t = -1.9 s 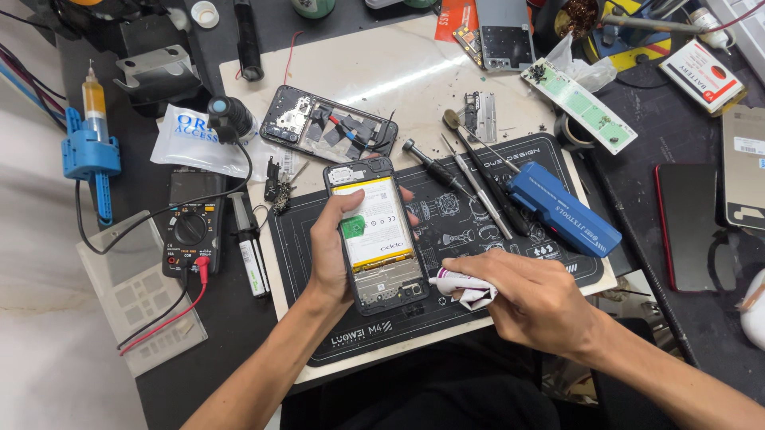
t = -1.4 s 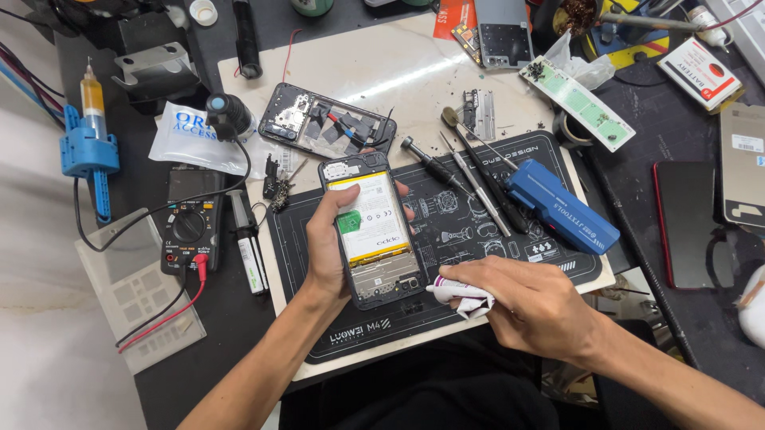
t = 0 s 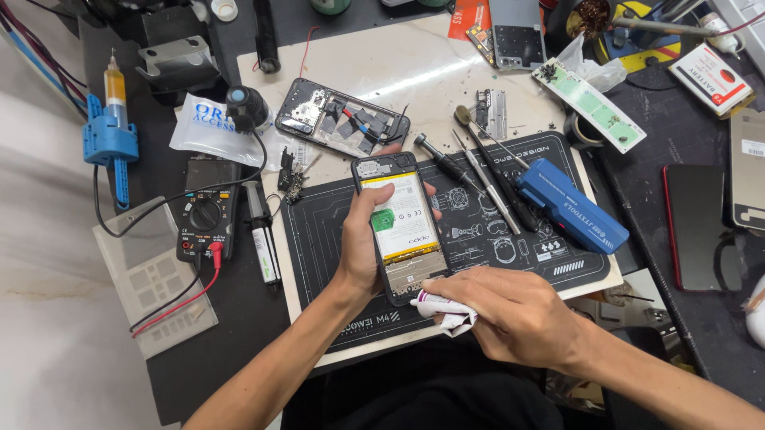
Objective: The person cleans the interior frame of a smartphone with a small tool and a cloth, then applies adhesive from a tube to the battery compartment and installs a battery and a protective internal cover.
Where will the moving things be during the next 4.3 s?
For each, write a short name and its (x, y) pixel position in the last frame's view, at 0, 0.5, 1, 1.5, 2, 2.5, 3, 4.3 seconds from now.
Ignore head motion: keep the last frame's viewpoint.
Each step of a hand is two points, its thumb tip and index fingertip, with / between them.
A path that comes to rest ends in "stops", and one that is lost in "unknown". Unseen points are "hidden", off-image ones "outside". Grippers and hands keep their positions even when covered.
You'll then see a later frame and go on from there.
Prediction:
opened smartphone with exposed battery: (400, 228) (404, 224) (405, 223) (406, 224) (415, 230) (418, 234) (425, 244) (435, 259)
crumpled white and purple adhesive tube: (446, 312) (441, 311) (438, 310) (438, 308) (438, 305) (440, 302) (442, 296) (448, 273)
left hand: (385, 187)/(401, 145) (391, 186)/(405, 146) (358, 167)/(408, 148) (358, 169)/(412, 152) (368, 172)/(423, 160) (374, 172)/(430, 160) (384, 176)/(442, 170) (403, 187)/(460, 187)
right hand: (473, 305)/(430, 276) (467, 308)/(427, 280) (467, 305)/(423, 280) (463, 302)/(423, 276) (470, 301)/(424, 273) (468, 299)/(422, 271) (475, 295)/(429, 264) (473, 272)/(434, 242)

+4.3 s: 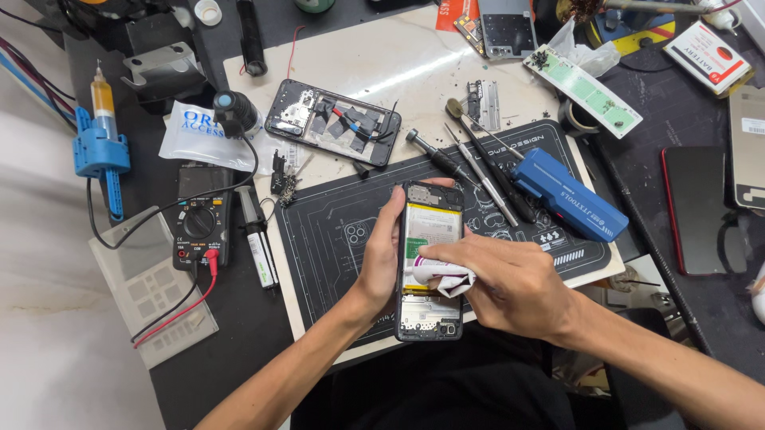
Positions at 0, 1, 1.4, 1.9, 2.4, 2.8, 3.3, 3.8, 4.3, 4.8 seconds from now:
opened smartphone with exposed battery: (432, 260) (433, 272) (434, 274) (434, 276) (435, 278) (436, 277) (437, 279) (438, 279) (434, 276) (428, 268)
crumpled white and purple adhesive tube: (445, 275) (452, 259) (454, 252) (459, 243) (464, 235) (469, 225) (473, 216) (477, 209) (539, 157) (666, 61)
left hand: (396, 190)/(454, 186) (406, 192)/(463, 194) (410, 193)/(469, 198) (412, 197)/(472, 203) (417, 200)/(477, 210) (418, 204)/(477, 235) (422, 205)/(480, 235) (422, 206)/(479, 232) (412, 199)/(474, 205) (411, 190)/(451, 186)
right hand: (470, 272)/(429, 245) (471, 261)/(439, 230) (470, 256)/(441, 225) (463, 250)/(444, 218) (474, 239)/(454, 207) (483, 228)/(459, 198) (490, 220)/(465, 187) (499, 217)/(471, 181) (520, 170)/(514, 157) (679, 55)/(654, 61)

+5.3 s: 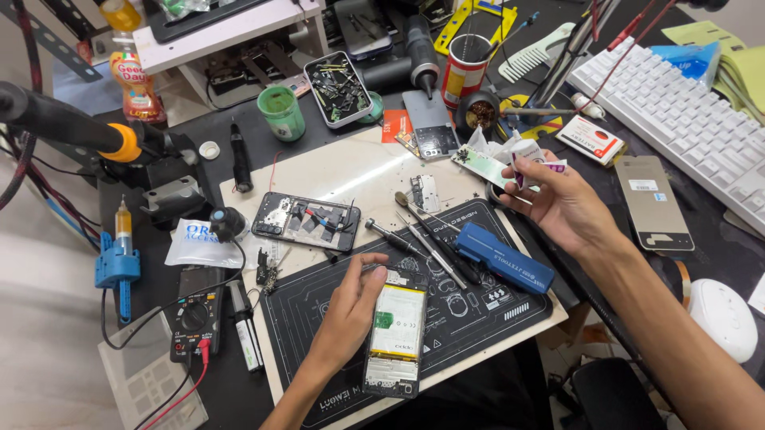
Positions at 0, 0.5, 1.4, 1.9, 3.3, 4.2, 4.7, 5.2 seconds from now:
crumpled white and purple adhesive tube: (534, 164) (529, 164) (545, 150) (553, 148) (498, 202) (460, 244) (458, 247) (445, 268)
grey phone back cover with black patch: (430, 123) (430, 123) (430, 123) (434, 117) (380, 221) (400, 259) (397, 250) (386, 283)
left hand: (381, 269)/(389, 261) (385, 269)/(379, 251) (425, 140)/(408, 121) (437, 116)/(401, 79) (359, 220)/(356, 215) (338, 256)/(333, 226) (382, 263)/(394, 252) (364, 248)/(374, 258)
right hand: (527, 163)/(521, 161) (520, 167)/(517, 161) (536, 156)/(534, 147) (542, 155)/(539, 143) (476, 216)/(462, 216) (441, 272)/(445, 280) (438, 273)/(441, 279) (425, 304)/(432, 308)

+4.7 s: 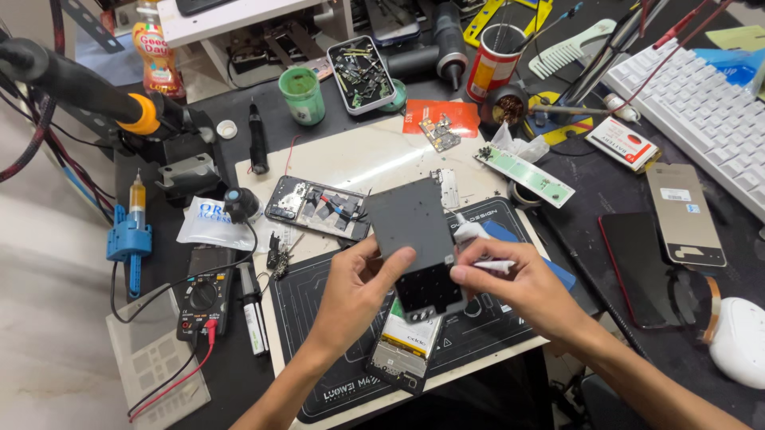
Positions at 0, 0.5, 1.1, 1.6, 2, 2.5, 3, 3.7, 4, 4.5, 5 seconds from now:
crumpled white and purple adhesive tube: (482, 251) (467, 273) (458, 277) (460, 274) (502, 248) (498, 231) (481, 223) (523, 198) (499, 216) (497, 223) (515, 209)
grey phone back cover with black patch: (417, 250) (404, 284) (399, 294) (403, 285) (408, 292) (405, 312) (433, 287) (432, 277) (441, 278) (438, 282) (429, 276)
left hand: (402, 262)/(414, 252) (384, 246)/(393, 257) (374, 234)/(371, 261) (353, 232)/(384, 211) (390, 260)/(403, 234) (398, 267)/(428, 236) (412, 217)/(456, 213) (410, 202)/(457, 208) (410, 204)/(465, 204) (414, 207)/(471, 213) (404, 199)/(463, 208)
right hand: (460, 277)/(462, 283) (444, 308)/(451, 313) (436, 313)/(443, 315) (438, 303)/(441, 309) (485, 272)/(469, 261) (482, 256)/(467, 247) (446, 256)/(460, 246) (486, 218)/(488, 199) (453, 265)/(469, 229) (465, 261)/(473, 243) (485, 225)/(478, 219)

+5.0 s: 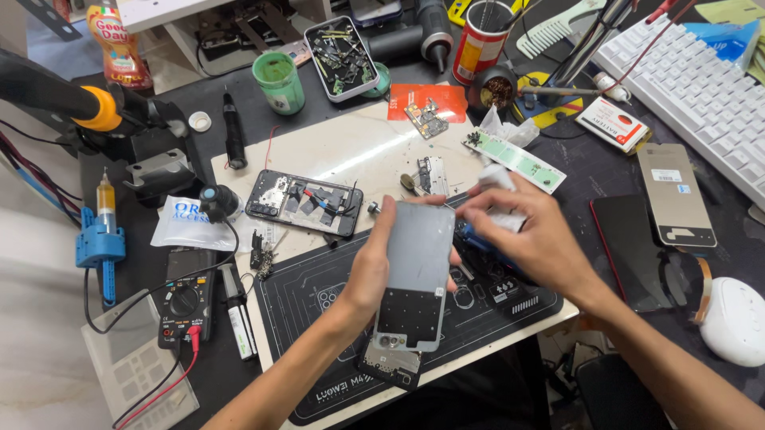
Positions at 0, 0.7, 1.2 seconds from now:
left hand: (386, 197)/(449, 203) (398, 201)/(466, 198) (410, 204)/(464, 209)
right hand: (471, 221)/(464, 214) (460, 232)/(462, 237) (468, 229)/(466, 234)

